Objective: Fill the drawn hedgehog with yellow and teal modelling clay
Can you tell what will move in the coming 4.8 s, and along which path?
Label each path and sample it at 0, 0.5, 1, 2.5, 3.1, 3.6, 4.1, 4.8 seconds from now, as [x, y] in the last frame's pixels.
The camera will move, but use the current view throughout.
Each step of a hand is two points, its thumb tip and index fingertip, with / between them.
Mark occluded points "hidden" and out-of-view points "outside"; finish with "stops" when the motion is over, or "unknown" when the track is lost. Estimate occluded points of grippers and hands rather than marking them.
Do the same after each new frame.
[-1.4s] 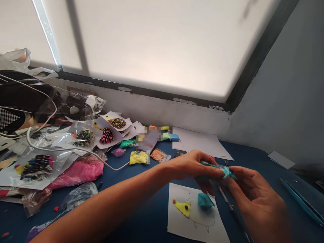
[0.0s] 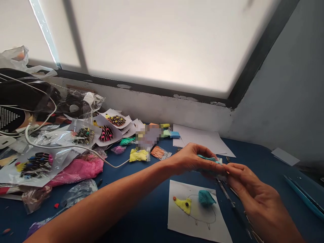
teal clay lump: [206, 198] [206, 198] [206, 198] [206, 198] [206, 198] [206, 198] [209, 190] [213, 185]
plastic packet of teal clay: [212, 164] [214, 169] [208, 167] [204, 175] [193, 168] [168, 157] stops
paper with hedgehog drawing: [196, 211] [196, 211] [196, 211] [196, 211] [196, 211] [196, 211] [196, 202] [195, 213]
left hand: [231, 172]/[220, 165] [231, 173]/[218, 169] [227, 165]/[213, 161] [208, 165]/[202, 163] [190, 157]/[189, 159] [200, 175]/[199, 180] [193, 179]/[199, 187] [207, 176]/[209, 183]
right hand: [224, 174]/[218, 171] [223, 174]/[221, 167] [215, 175]/[214, 177] [213, 175]/[213, 185] [216, 174]/[211, 175] [205, 201]/[203, 196] [208, 192]/[207, 189] [211, 189]/[209, 181]

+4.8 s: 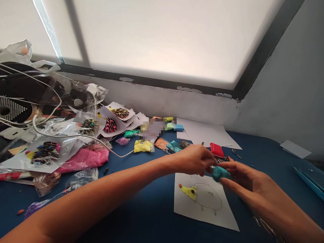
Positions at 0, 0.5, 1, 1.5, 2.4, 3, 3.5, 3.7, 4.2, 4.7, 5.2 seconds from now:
teal clay lump: [220, 174] [218, 172] [220, 167] [214, 161] [217, 171] [223, 168] [222, 168] [220, 171] [223, 173] [222, 175] [221, 176]
left hand: [214, 165]/[216, 173] [235, 163]/[225, 175] [221, 170]/[225, 169] [218, 158]/[216, 156] [235, 165]/[221, 164] [229, 178]/[217, 177] [229, 181]/[226, 177] [228, 172]/[218, 171] [227, 178]/[224, 172] [229, 173]/[223, 172] [230, 168]/[223, 171]
right hand: [218, 178]/[216, 171] [218, 173]/[215, 165] [219, 169]/[218, 164] [225, 165]/[219, 157] [223, 174]/[221, 172] [230, 170]/[226, 185] [227, 172]/[226, 182] [225, 172]/[222, 177] [231, 170]/[223, 170] [226, 171]/[223, 173] [228, 171]/[221, 169]

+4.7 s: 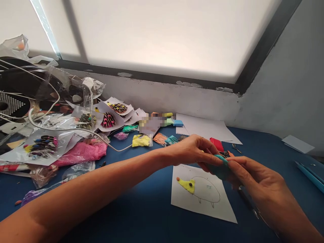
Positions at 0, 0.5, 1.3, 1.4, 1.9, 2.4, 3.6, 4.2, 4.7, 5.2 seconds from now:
teal clay lump: [221, 167] [220, 168] [221, 165] [221, 166] [222, 167] [220, 170] [224, 161] [226, 165] [224, 164] [223, 166]
left hand: [228, 165]/[222, 164] [229, 160]/[222, 164] [221, 171]/[215, 170] [219, 172]/[216, 171] [223, 173]/[217, 169] [226, 161]/[219, 165] [223, 167]/[220, 161] [230, 165]/[217, 170] [231, 171]/[218, 176] [222, 176]/[219, 170]
right hand: [225, 163]/[222, 166] [227, 163]/[220, 162] [227, 162]/[220, 156] [225, 164]/[216, 158] [226, 165]/[221, 166] [228, 162]/[229, 183] [222, 167]/[217, 168] [218, 172]/[217, 159] [219, 172]/[218, 162] [228, 164]/[228, 177]

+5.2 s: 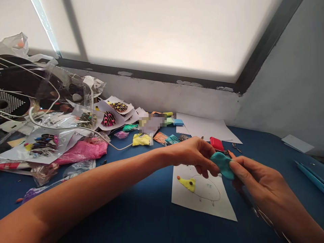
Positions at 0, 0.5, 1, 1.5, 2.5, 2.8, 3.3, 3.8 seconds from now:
teal clay lump: [223, 165] [226, 172] [227, 162] [224, 165] [221, 168] [219, 170] [220, 169] [223, 166]
left hand: [223, 175]/[219, 169] [228, 168]/[222, 168] [233, 171]/[225, 161] [231, 171]/[223, 166] [231, 162]/[220, 164] [224, 161]/[215, 167] [223, 177]/[218, 175] [226, 165]/[221, 171]
right hand: [228, 163]/[229, 176] [224, 167]/[222, 168] [222, 166]/[222, 163] [221, 170]/[218, 167] [222, 166]/[218, 166] [220, 168]/[216, 168] [222, 164]/[216, 168] [224, 163]/[218, 162]

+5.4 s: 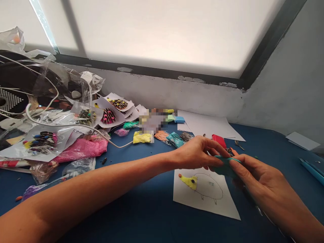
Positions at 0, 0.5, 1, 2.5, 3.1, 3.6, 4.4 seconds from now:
left hand: [227, 166]/[231, 161] [224, 164]/[231, 159] [225, 166]/[233, 163] [231, 173]/[227, 171] [233, 171]/[227, 170] [227, 155]/[220, 161] [234, 163]/[222, 164]
right hand: [227, 164]/[222, 166] [229, 162]/[227, 164] [232, 158]/[229, 167] [232, 159]/[227, 159] [231, 161]/[227, 159] [221, 172]/[220, 165] [220, 173]/[221, 170]

